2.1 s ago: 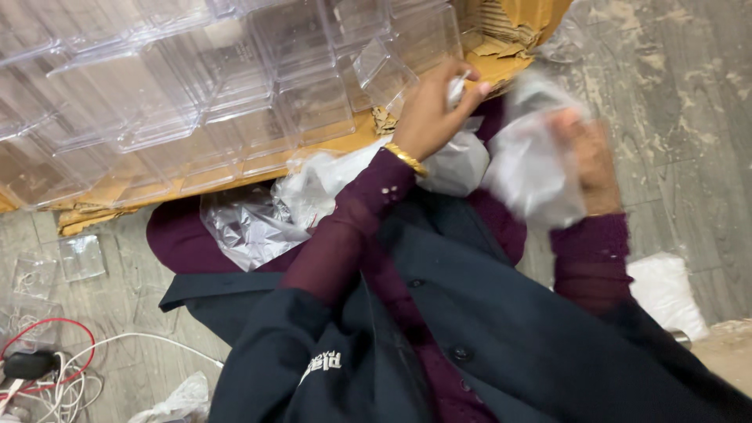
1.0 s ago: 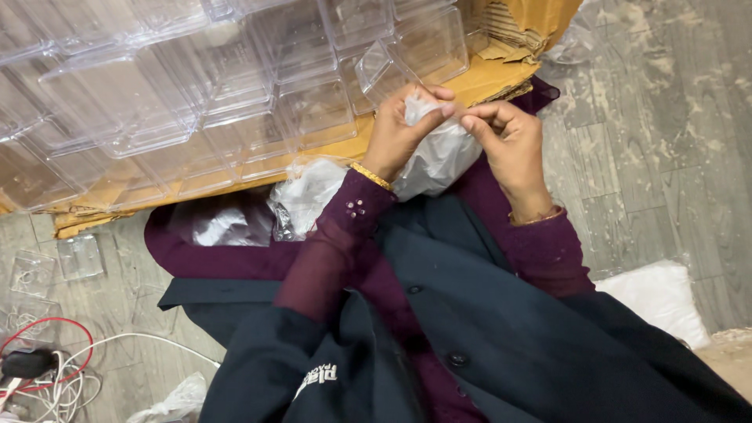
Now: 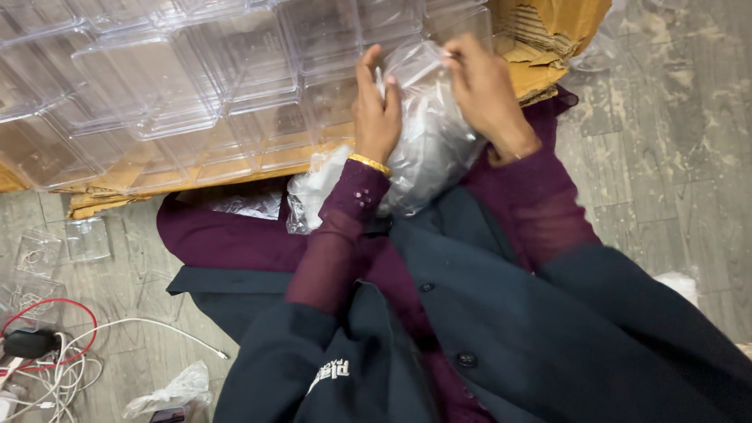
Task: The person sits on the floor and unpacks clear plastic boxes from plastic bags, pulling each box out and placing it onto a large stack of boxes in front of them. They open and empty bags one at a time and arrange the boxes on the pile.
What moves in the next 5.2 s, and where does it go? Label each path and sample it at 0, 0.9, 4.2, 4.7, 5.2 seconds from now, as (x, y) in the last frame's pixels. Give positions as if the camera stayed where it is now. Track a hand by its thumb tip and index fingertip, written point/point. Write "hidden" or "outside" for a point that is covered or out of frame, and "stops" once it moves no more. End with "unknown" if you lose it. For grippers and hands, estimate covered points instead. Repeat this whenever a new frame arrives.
bunch of thin plastic bags: (411, 170) (424, 184) (413, 169) (432, 207) (420, 202)
clear plastic box: (417, 82) (491, 144) hidden hidden hidden
thin plastic bag: (429, 123) (481, 156) hidden hidden hidden
clear plastic box with lid: hidden hidden hidden (438, 136) (416, 130)
left hand: (394, 72)/(386, 48) (464, 91)/(464, 78) (398, 99)/(407, 84) (428, 131)/(429, 88) (396, 111)/(414, 90)
right hand: (454, 57)/(455, 52) (517, 115)/(487, 110) outside (481, 104)/(492, 51) (479, 199)/(496, 104)

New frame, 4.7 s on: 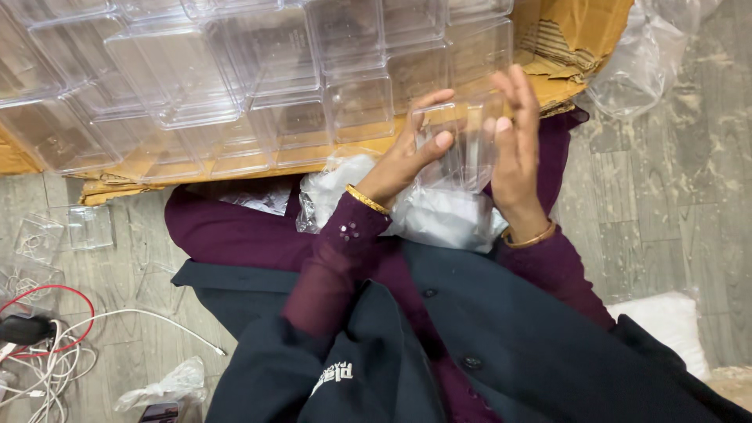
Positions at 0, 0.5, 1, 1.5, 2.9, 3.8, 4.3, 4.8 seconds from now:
bunch of thin plastic bags: (444, 214) (432, 208) (434, 226) (406, 182) (432, 214) (439, 213) stops
clear plastic box with lid: (455, 143) (433, 136) (453, 155) (462, 80) (461, 146) (475, 136) stops
left hand: (446, 138)/(448, 96) (416, 116)/(432, 97) (440, 122)/(461, 117) (397, 123)/(384, 99) (415, 139)/(457, 122) (444, 140)/(451, 99) (452, 142)/(459, 103) (453, 142)/(454, 100)
right hand: (501, 114)/(514, 63) (490, 209)/(513, 116) (456, 216)/(477, 101) (431, 109)/(506, 34) (516, 149)/(495, 134) (459, 203)/(524, 80) (460, 206)/(516, 83) (450, 202)/(512, 84)

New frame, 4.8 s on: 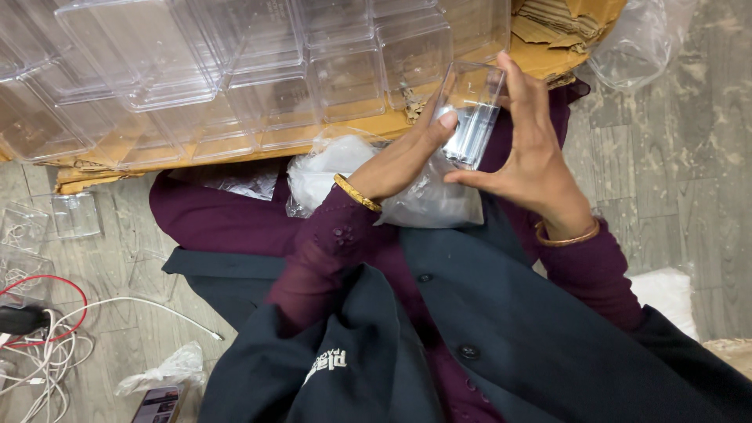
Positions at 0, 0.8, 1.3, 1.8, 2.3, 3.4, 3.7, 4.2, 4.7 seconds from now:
bunch of thin plastic bags: (432, 197) (420, 159) (414, 167) (423, 151) (423, 163) (456, 132) (455, 144) (440, 149) (426, 170)
clear plastic box with lid: (470, 115) (444, 59) (444, 59) (444, 59) (477, 122) hidden hidden hidden hidden
thin plastic bag: hidden hidden (441, 141) (482, 97) (473, 130) (625, 53) stops
left hand: (446, 120)/(448, 74) (422, 118)/(436, 105) (418, 105)/(424, 125) (422, 72)/(411, 90) (421, 97)/(431, 93) (459, 67)/(477, 79) (462, 93)/(468, 87) (458, 97)/(442, 99) (430, 90)/(436, 107)
right hand: (444, 183)/(508, 54) (460, 114)/(460, 79) (467, 106)/(455, 102) (555, 59)/(553, 58) (513, 81)/(504, 76) (612, 76)/(625, 55) (477, 112)/(483, 93) (475, 109)/(471, 103) (483, 96)/(474, 107)

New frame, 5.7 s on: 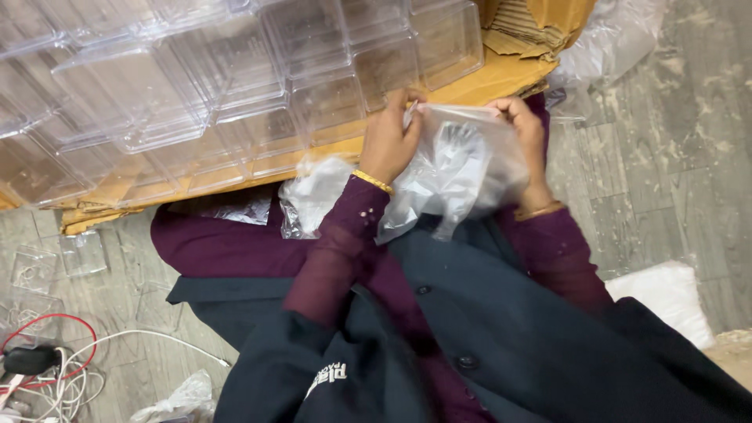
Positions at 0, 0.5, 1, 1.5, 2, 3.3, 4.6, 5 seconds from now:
bunch of thin plastic bags: (414, 194) (435, 188) (442, 191) (438, 186) (414, 186) (385, 198) (510, 139) (428, 162)
thin plastic bag: (468, 159) (525, 147) (594, 87) hidden hidden hidden hidden hidden
clear plastic box: (448, 42) (448, 42) (448, 42) (448, 42) (449, 56) (408, 73) (540, 103) hidden
thin plastic bag: hidden hidden hidden hidden hidden (413, 160) (543, 110) (623, 100)
left hand: (421, 108)/(421, 100) (459, 99)/(454, 87) (443, 122)/(448, 115) (440, 116)/(448, 114) (371, 106)/(390, 109) (361, 104)/(376, 123) (490, 40)/(484, 22) (429, 77)/(418, 65)
right hand: (496, 103)/(491, 103) (575, 126)/(554, 110) (625, 97)/(611, 104) outside (459, 63)/(477, 20) (452, 111)/(445, 134) (592, 72)/(576, 68) (668, 109)/(656, 106)

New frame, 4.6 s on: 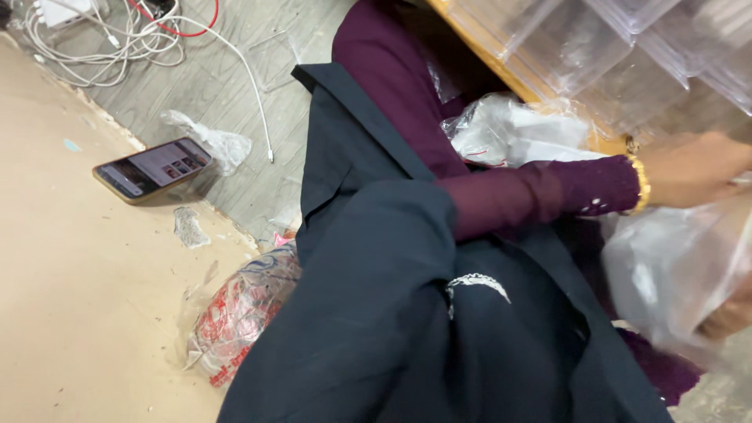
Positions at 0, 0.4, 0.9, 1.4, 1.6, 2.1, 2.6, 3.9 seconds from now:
bunch of thin plastic bags: (640, 264) (579, 208) (467, 77) (461, 60) (467, 50) (435, 115) (433, 118) (521, 152)
thin plastic bag: (687, 276) (722, 334) hidden hidden hidden hidden hidden hidden
clear plastic box: hidden hidden hidden outside outside (635, 107) (664, 102) (664, 102)
clear plastic box: hidden hidden hidden (553, 47) (558, 68) (684, 133) (738, 138) (738, 138)
left hand: (745, 188)/outside (684, 158)/(682, 139) outside outside outside (589, 102)/(590, 62) (576, 109)/(574, 69) (591, 114)/(583, 125)
right hand: outside/(747, 279) (745, 377)/(738, 365) outside (537, 77)/(596, 31) (541, 99)/(593, 75) (677, 152)/(724, 125) (710, 163)/(747, 151) (627, 144)/(612, 135)

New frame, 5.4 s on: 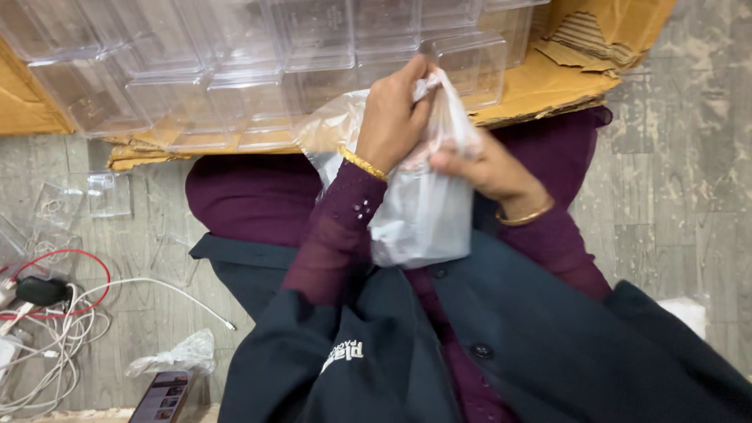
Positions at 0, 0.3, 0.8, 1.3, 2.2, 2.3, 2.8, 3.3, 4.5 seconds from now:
bunch of thin plastic bags: (347, 135) (424, 163) (434, 158) (422, 156) (403, 155) (391, 158) (401, 148) (369, 124) (416, 148)
clear plastic box: (425, 200) (653, 130) hidden hidden hidden hidden hidden hidden hidden
clear plastic box: (472, 71) (472, 71) (472, 71) (472, 71) (472, 71) (472, 71) (503, 91) (501, 114) hidden
thin plastic bag: (423, 194) (643, 128) (701, 28) hidden hidden hidden hidden hidden hidden
thin plastic bag: hidden hidden hidden (465, 146) (474, 148) (489, 131) (540, 123) (497, 127) hidden
left hand: (431, 86)/(425, 75) (449, 86)/(447, 66) (457, 88)/(466, 93) (458, 88)/(458, 98) (425, 55)/(420, 77) (435, 66)/(420, 75) (460, 73)/(460, 67) (465, 57)/(462, 47) (435, 65)/(457, 68)
right hand: (452, 157)/(435, 160) (707, 133)/(686, 118) (652, 66)/(657, 53) (476, 113)/(474, 114) (547, 91)/(525, 114) (554, 69)/(537, 89) (557, 80)/(551, 67) (550, 77)/(511, 84) (570, 97)/(597, 68)

